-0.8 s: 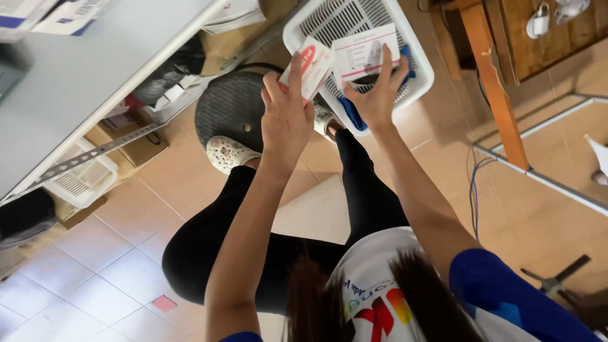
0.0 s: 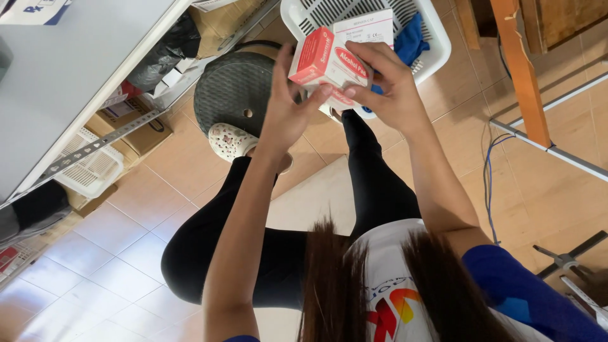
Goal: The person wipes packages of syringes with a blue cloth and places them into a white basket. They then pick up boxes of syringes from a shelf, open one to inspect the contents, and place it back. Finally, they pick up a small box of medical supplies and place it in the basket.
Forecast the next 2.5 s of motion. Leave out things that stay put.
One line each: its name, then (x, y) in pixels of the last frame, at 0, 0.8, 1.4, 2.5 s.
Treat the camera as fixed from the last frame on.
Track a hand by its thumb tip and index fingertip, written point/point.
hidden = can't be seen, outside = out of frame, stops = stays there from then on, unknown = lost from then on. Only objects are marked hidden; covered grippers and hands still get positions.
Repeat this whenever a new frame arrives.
red and white alcohol pad box: (332, 66) (324, 67) (334, 86) (316, 90)
left hand: (329, 87)/(284, 42) (329, 92)/(287, 41) (309, 86)/(305, 44) (282, 64)/(290, 77)
right hand: (344, 92)/(347, 47) (354, 91)/(359, 54) (395, 67)/(381, 48) (338, 127)/(327, 111)

